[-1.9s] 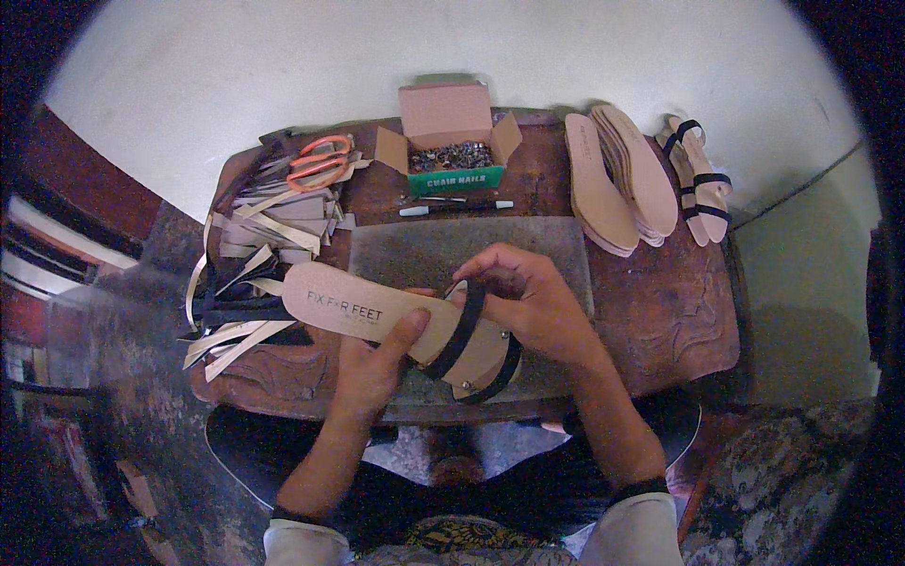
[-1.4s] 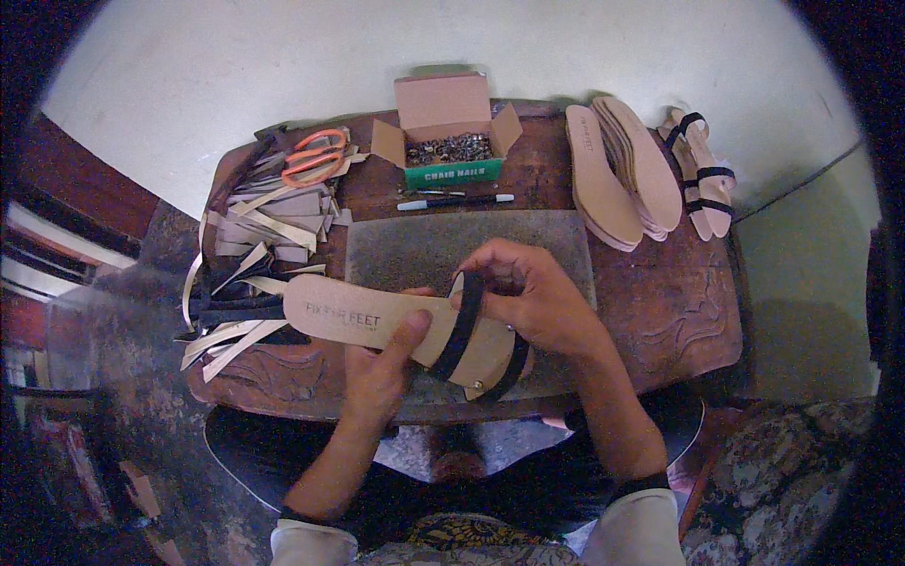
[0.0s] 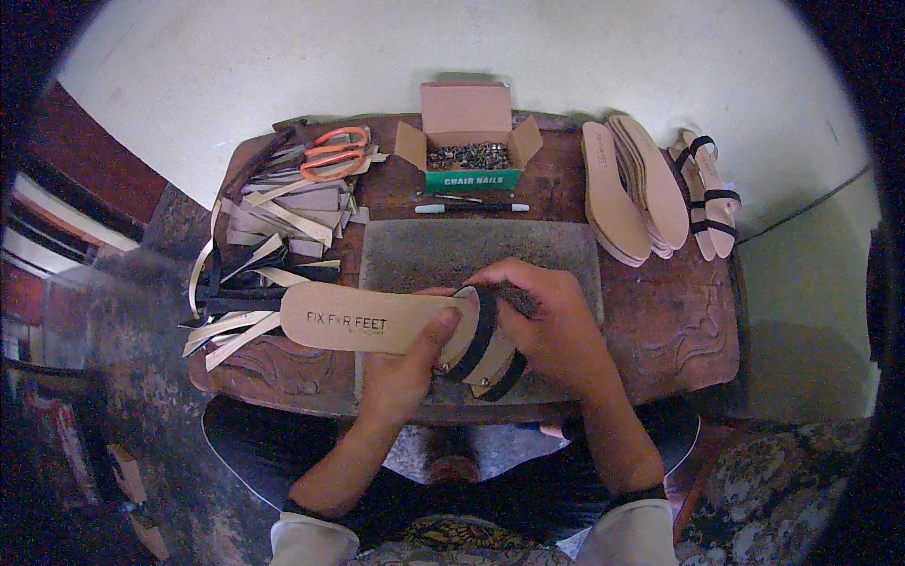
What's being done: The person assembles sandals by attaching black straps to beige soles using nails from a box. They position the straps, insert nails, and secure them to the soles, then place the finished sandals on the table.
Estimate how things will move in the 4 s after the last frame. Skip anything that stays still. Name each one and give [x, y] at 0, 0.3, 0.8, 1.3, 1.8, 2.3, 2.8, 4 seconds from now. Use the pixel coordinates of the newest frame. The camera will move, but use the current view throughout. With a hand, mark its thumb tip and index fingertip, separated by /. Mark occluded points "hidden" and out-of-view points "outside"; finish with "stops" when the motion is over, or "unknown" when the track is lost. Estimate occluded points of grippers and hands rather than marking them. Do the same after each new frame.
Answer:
beige sandal with black straps: [410, 324] [415, 324] [407, 320] [403, 314] [371, 283] [373, 252] stops
left hand: [448, 314]/[447, 295] [455, 315]/[455, 296] [443, 314]/[443, 296] [432, 307]/[433, 290] [359, 265]/[360, 249] [363, 237]/[362, 226] [370, 239]/[368, 230] [372, 241]/[366, 233]
right hand: [490, 306]/[480, 281] [489, 308]/[482, 286] [482, 331]/[467, 301] [482, 325]/[464, 290] [501, 179]/[499, 166] [467, 161]/[463, 151] [461, 166]/[462, 157] [477, 165]/[480, 158]

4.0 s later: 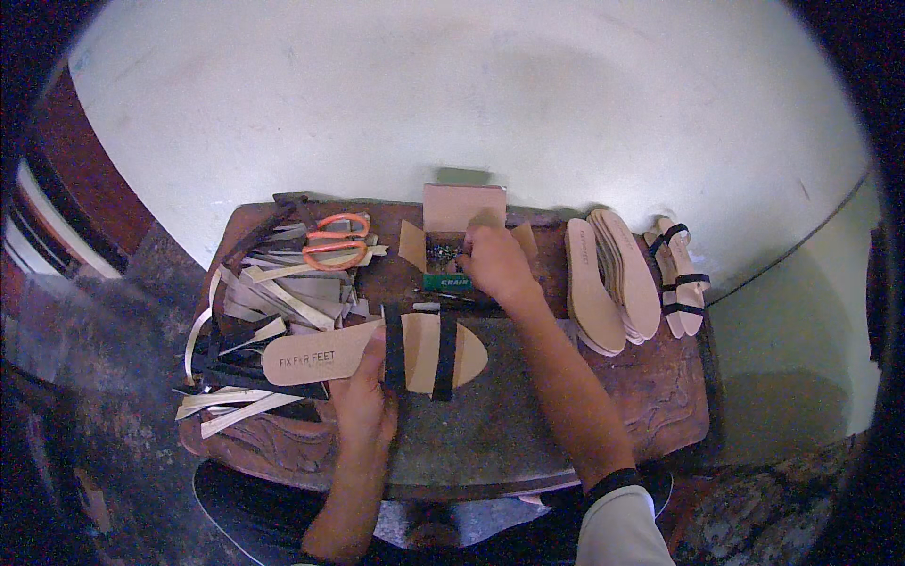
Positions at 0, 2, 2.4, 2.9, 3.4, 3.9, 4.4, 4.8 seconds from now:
beige sandal with black straps: [378, 350] [409, 413] [409, 413] [407, 413] stops
left hand: [376, 336]/[369, 326] [441, 412]/[434, 398] stops
right hand: [469, 258]/[472, 250] [475, 418]/[472, 404] [469, 415]/[467, 405] [467, 416]/[466, 406] [463, 418]/[466, 401] [460, 419]/[458, 387] [463, 414]/[459, 393] [470, 416]/[457, 395]

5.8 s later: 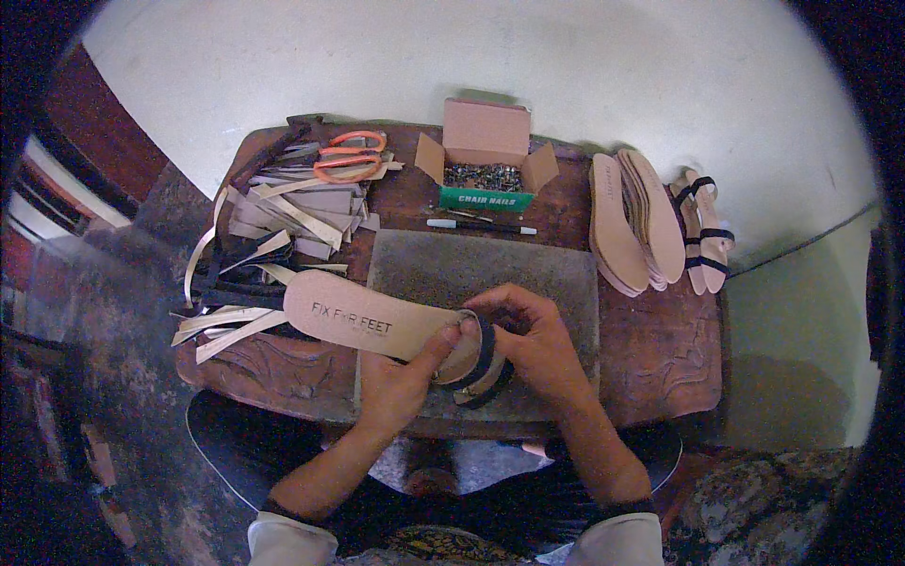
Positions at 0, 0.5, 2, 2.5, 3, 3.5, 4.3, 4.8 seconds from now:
beige sandal with black straps: [410, 330] [415, 326] [417, 316] [416, 305] [424, 308] [414, 303] [424, 313] [426, 312]
small metal nail: [465, 327] hidden [457, 301] [440, 276] [456, 283] [440, 274] [456, 288] [459, 289]
left hand: [453, 333]/[447, 320] [456, 333]/[451, 323] [431, 310]/[435, 294] [402, 299]/[400, 282] [414, 306]/[411, 288] [405, 298]/[402, 282] [417, 306]/[420, 295] [416, 304]/[419, 289]
right hand: [471, 328]/[470, 312] [469, 331]/[472, 313] [519, 332]/[515, 287] [534, 298]/[536, 276] [521, 329]/[518, 277] [508, 348]/[511, 284] [510, 383]/[517, 275] [516, 391]/[523, 281]

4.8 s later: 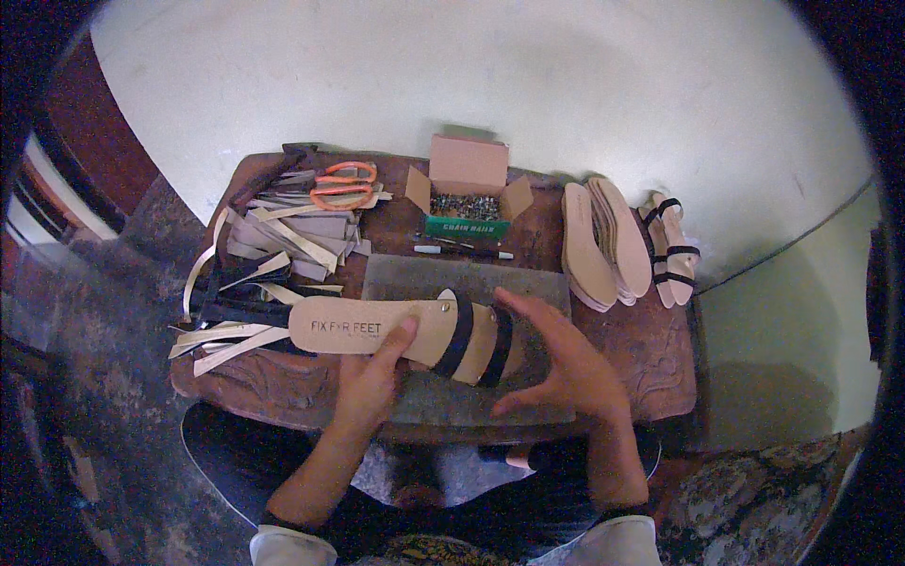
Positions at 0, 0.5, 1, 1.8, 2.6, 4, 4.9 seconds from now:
beige sandal with black straps: [413, 331] [464, 337] [473, 354] [460, 355] [460, 355] [467, 376] [470, 372]
black strap with beige underside: hidden hidden hidden [269, 314] [460, 351] [460, 310] [460, 310]
small metal nail: [445, 307] [510, 332] hidden hidden hidden [501, 351] [502, 352]
left hand: [408, 320]/[409, 308] [419, 321]/[422, 312] [430, 334]/[426, 316] [287, 341]/[293, 346] [402, 274]/[406, 289] [402, 359]/[397, 323] [402, 353]/[402, 323]
right hand: [500, 397]/[503, 298] [556, 365]/[542, 341] [485, 297]/[479, 280] [296, 322]/[296, 305] [484, 390]/[490, 382] [468, 205]/[473, 200] [469, 295]/[470, 282]

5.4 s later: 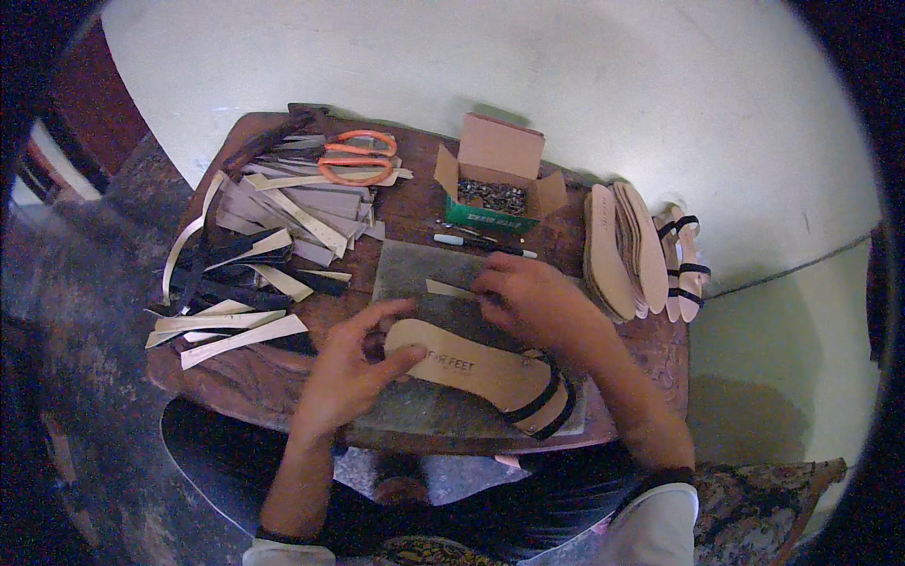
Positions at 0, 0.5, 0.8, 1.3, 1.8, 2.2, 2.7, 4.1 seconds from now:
beige sandal with black straps: [479, 371] [482, 381] [489, 385] [485, 336] [476, 344] [485, 340] [486, 332] [483, 331]
black strap with beige underside: [481, 296] [495, 280] [484, 279] [473, 227] [473, 232] [464, 230] [470, 227] [472, 224]
left hand: [422, 351]/[413, 309] [425, 362]/[418, 322] [429, 369]/[425, 351] [434, 348]/[430, 327] [441, 353]/[441, 334] [439, 347]/[436, 333] [435, 343]/[431, 322] [435, 338]/[429, 317]
right hand: [490, 307]/[489, 292] [471, 317]/[472, 313] [472, 304]/[466, 299] [514, 323]/[511, 302] [464, 305]/[472, 300] [494, 314]/[492, 299] [455, 352]/[457, 342] [453, 346]/[463, 307]

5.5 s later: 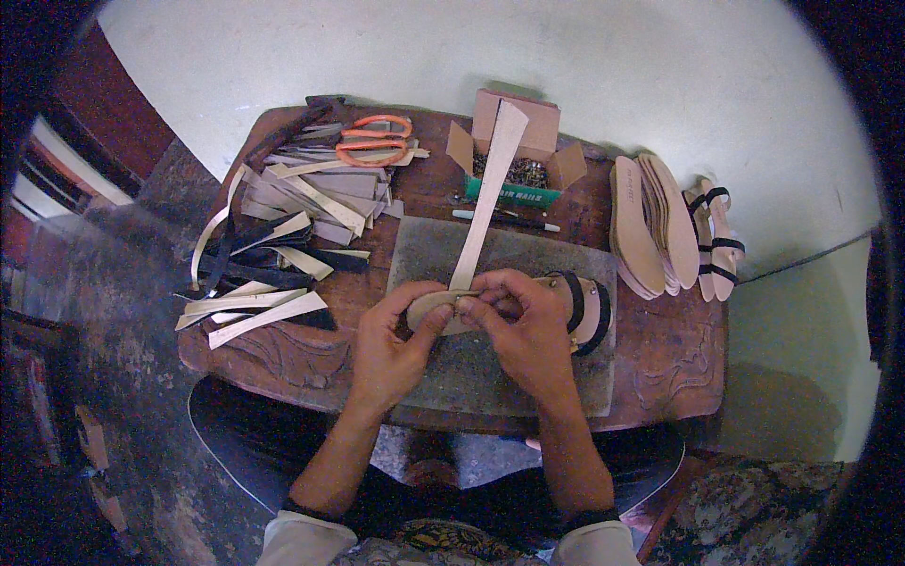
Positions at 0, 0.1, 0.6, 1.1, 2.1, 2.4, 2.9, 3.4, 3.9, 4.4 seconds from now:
beige sandal with black straps: [506, 308] [506, 308] [507, 310] [504, 314] [489, 320] [481, 322] [491, 316] [479, 283] [475, 268] [466, 273]
black strap with beige underside: [489, 195] [489, 195] [475, 193] [456, 199] [456, 195] [444, 201] [453, 204] [463, 332] [481, 315] [508, 355]
small metal nail: hidden hidden hidden hidden hidden hidden hidden hidden [482, 213] [432, 220]
left hand: [448, 311]/[444, 291] [449, 311]/[444, 292] [452, 307]/[446, 295] [450, 309]/[446, 300] [450, 306]/[443, 295] [447, 309]/[442, 296] [445, 305]/[440, 286] [424, 293]/[421, 279] [434, 304]/[419, 281] [472, 359]/[439, 326]
right hand: [465, 308]/[474, 293] [465, 307]/[474, 292] [470, 304]/[472, 288] [470, 309]/[471, 295] [459, 263]/[461, 250] [449, 266]/[453, 253] [455, 237]/[451, 227] [481, 355]/[457, 316] [508, 358]/[522, 333] [554, 346]/[555, 311]

